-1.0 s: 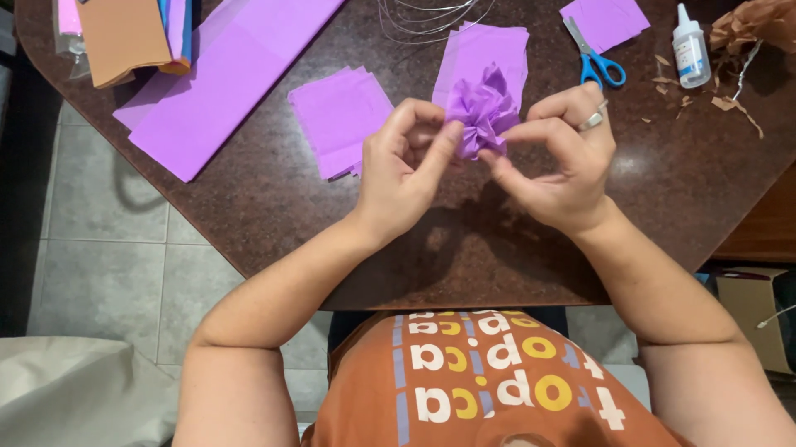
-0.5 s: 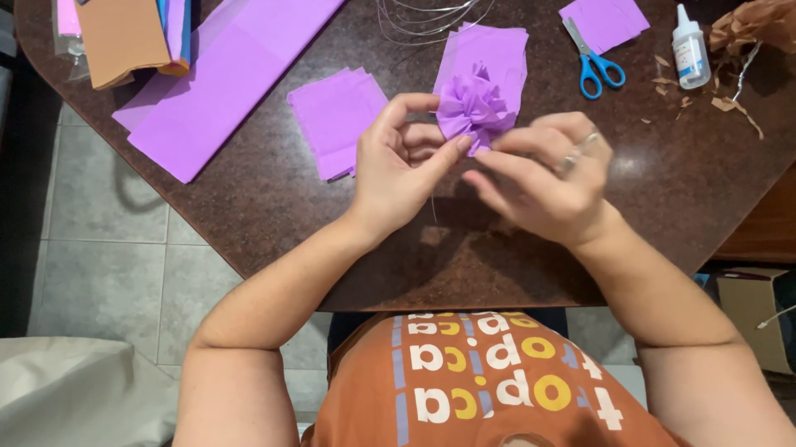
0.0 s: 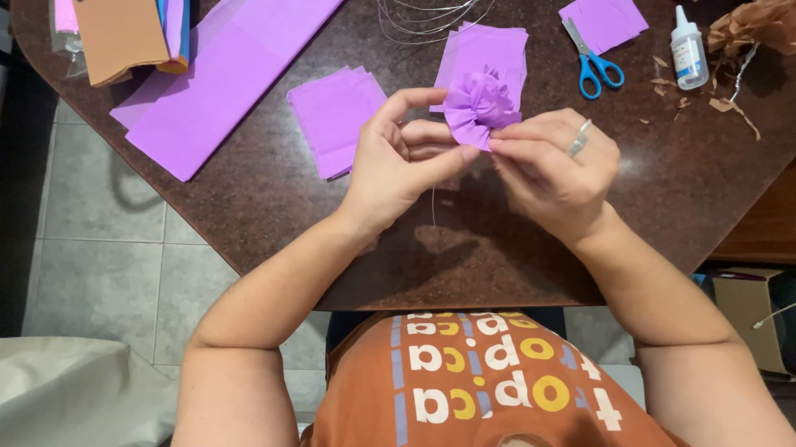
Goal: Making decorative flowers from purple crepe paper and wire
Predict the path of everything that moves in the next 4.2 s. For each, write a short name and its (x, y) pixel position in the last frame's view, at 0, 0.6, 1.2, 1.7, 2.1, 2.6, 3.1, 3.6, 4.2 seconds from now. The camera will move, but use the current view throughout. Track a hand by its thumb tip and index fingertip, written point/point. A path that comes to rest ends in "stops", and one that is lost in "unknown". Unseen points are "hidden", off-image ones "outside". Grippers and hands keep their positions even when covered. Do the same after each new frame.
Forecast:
purple crepe paper flower on wire: (480, 109) (487, 115) (484, 112) (486, 105) (498, 110) (487, 123) (483, 130) stops
left hand: (474, 151)/(450, 95) (477, 160)/(456, 100) (466, 155)/(467, 111) (459, 138)/(464, 127) (461, 148)/(472, 139) (464, 136)/(466, 133) (456, 141)/(460, 135) (461, 141)/(459, 134) (454, 136)/(456, 131)
right hand: (486, 144)/(491, 148) (494, 156)/(514, 149) (504, 134)/(511, 136) (508, 130)/(517, 129) (505, 124)/(514, 126) (496, 140)/(501, 140) (496, 162)/(499, 154) (494, 170)/(525, 159) (471, 157)/(510, 162)

